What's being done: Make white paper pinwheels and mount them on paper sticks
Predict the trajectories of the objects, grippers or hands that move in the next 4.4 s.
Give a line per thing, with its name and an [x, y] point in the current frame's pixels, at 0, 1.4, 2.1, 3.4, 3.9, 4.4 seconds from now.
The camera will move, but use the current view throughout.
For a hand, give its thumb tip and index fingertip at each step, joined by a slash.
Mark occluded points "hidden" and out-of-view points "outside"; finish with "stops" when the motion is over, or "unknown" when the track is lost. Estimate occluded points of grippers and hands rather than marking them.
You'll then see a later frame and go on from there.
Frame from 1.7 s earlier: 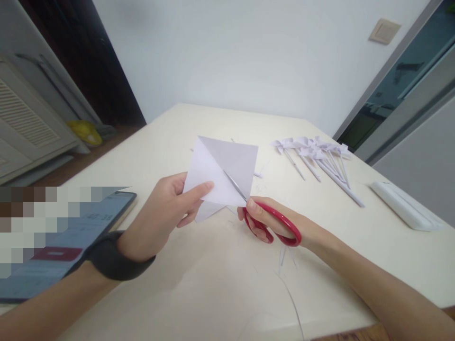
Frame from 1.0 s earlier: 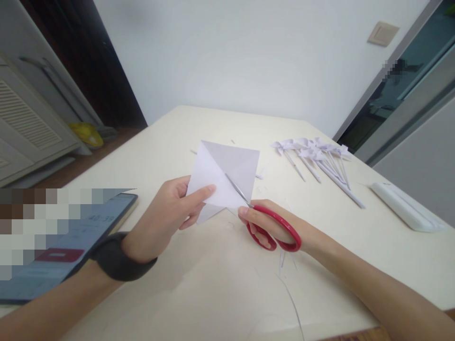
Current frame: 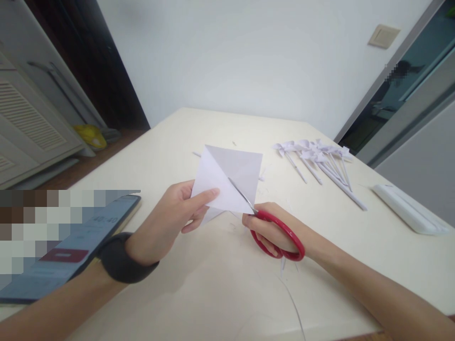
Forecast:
creased white paper square: [227, 178] [236, 200] [234, 203] [203, 156] [203, 155] [207, 162]
red-handled scissors: [261, 218] [275, 186] [277, 184] [270, 187] [286, 172] [259, 209]
left hand: [221, 191]/[198, 206] [223, 210]/[228, 201] [226, 204]/[224, 196] [203, 177]/[179, 194] [206, 177]/[185, 193] [209, 184]/[184, 198]
right hand: [252, 225]/[268, 245] [264, 199]/[263, 191] [261, 197]/[263, 193] [259, 190]/[259, 190] [289, 164]/[268, 177] [259, 212]/[245, 224]

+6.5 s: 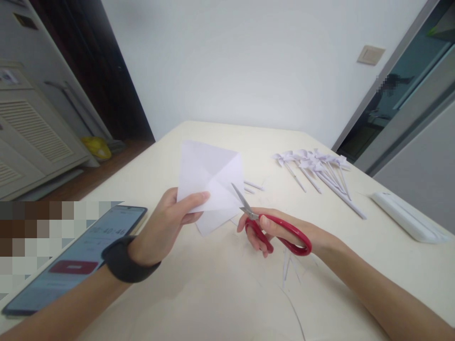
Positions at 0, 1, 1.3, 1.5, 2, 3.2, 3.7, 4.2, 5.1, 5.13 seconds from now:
creased white paper square: hidden [210, 178] [210, 177] [214, 181] [214, 179] [223, 189] [225, 195] [226, 191] stops
right hand: [259, 217]/[250, 238] [254, 221]/[246, 240] [255, 222]/[244, 239] [257, 222]/[240, 237] [255, 223]/[245, 241] [252, 226]/[247, 241] [252, 230]/[252, 243] [250, 231]/[255, 245] [251, 230]/[275, 253] [250, 230]/[275, 254]

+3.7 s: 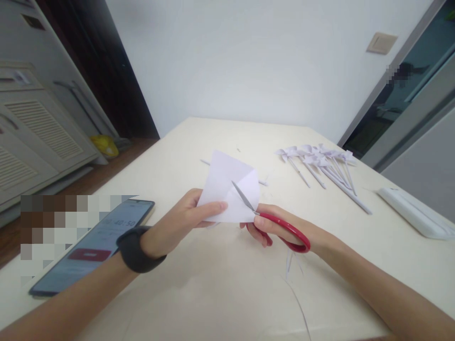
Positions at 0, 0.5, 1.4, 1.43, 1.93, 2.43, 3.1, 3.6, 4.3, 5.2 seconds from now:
creased white paper square: [229, 189] [229, 185] [229, 185] [229, 185] [228, 184] [216, 188] [240, 199] [245, 185] [223, 204] [210, 165]
red-handled scissors: [262, 218] [262, 218] [263, 218] [263, 218] [261, 217] [269, 207] [281, 183] [287, 177] [274, 196] [254, 212]
left hand: [228, 205]/[225, 210] [229, 202]/[220, 212] [230, 202]/[226, 207] [230, 202]/[227, 207] [228, 202]/[226, 204] [217, 194]/[201, 205] [230, 206]/[231, 216] unknown
right hand: [255, 222]/[256, 235] [254, 223]/[259, 236] [254, 223]/[278, 245] [254, 223]/[278, 245] [251, 222]/[275, 246] [265, 208]/[265, 225] [270, 198]/[268, 188] [273, 192]/[273, 179] [255, 210]/[260, 187] [257, 203]/[242, 220]

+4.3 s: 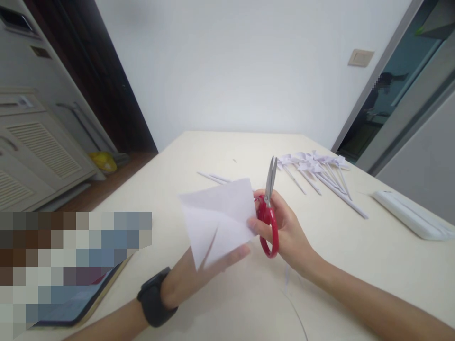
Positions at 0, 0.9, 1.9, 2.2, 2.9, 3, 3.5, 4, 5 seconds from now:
creased white paper square: [219, 218] [206, 179] [204, 176] [197, 169] [205, 169] [208, 171] [217, 179] stops
red-handled scissors: [268, 207] [250, 224] [246, 247] [250, 245] [247, 251] [248, 252] [250, 242] [249, 240] [248, 237]
left hand: [243, 245]/[240, 257] [209, 203]/[207, 217] [197, 198]/[190, 218] [195, 195]/[191, 213] [201, 198]/[201, 214] [199, 197]/[200, 213] [214, 214]/[215, 226] [218, 212]/[217, 226] [222, 213]/[220, 229]
right hand: [250, 222]/[254, 199] [252, 215]/[238, 232] [239, 271]/[237, 254] [238, 283]/[243, 249] [241, 264]/[233, 268] [241, 268]/[234, 269] [245, 245]/[238, 261] [243, 242]/[236, 257] [245, 234]/[237, 255]

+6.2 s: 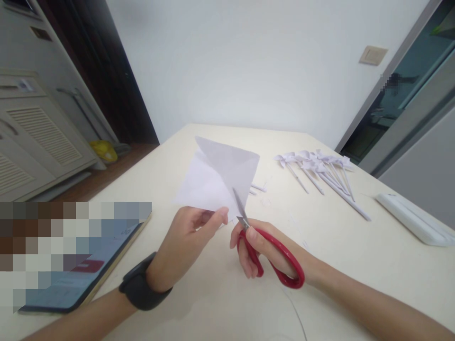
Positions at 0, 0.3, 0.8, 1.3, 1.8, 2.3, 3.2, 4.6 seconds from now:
creased white paper square: [221, 177] [221, 177] [221, 176] [221, 176] [221, 177] [220, 176] [223, 176] [217, 191]
red-handled scissors: [250, 234] [249, 233] [251, 233] [251, 233] [252, 234] [253, 231] [255, 234] [249, 253]
left hand: [225, 211]/[219, 233] [225, 210]/[220, 231] [226, 209]/[219, 231] [226, 210]/[220, 231] [225, 209]/[218, 232] [225, 208]/[216, 232] [228, 215]/[214, 241] [224, 221]/[202, 236]
right hand: [247, 228]/[237, 251] [244, 230]/[238, 251] [243, 231]/[235, 251] [242, 234]/[235, 251] [240, 234]/[242, 255] [243, 235]/[246, 251] [248, 238]/[244, 248] [238, 255]/[242, 288]

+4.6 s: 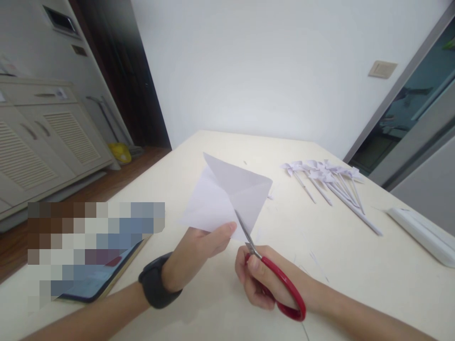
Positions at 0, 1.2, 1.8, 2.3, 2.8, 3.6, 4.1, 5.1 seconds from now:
creased white paper square: [229, 196] [232, 194] [233, 198] [237, 202] [238, 204] [237, 205] [236, 206] [241, 206]
red-handled scissors: [257, 259] [257, 258] [258, 261] [262, 274] [261, 270] [263, 271] [255, 273] [268, 276]
left hand: [234, 225]/[213, 239] [239, 219]/[219, 241] [240, 226]/[226, 252] [243, 232]/[222, 263] [244, 233]/[222, 263] [246, 236]/[228, 264] [244, 235]/[221, 265] [256, 257]/[256, 276]
right hand: [248, 259]/[250, 293] [240, 276]/[239, 275] [248, 288]/[243, 287] [244, 285]/[242, 297] [240, 281]/[247, 305] [244, 276]/[244, 297] [249, 271]/[234, 298] [245, 292]/[257, 296]

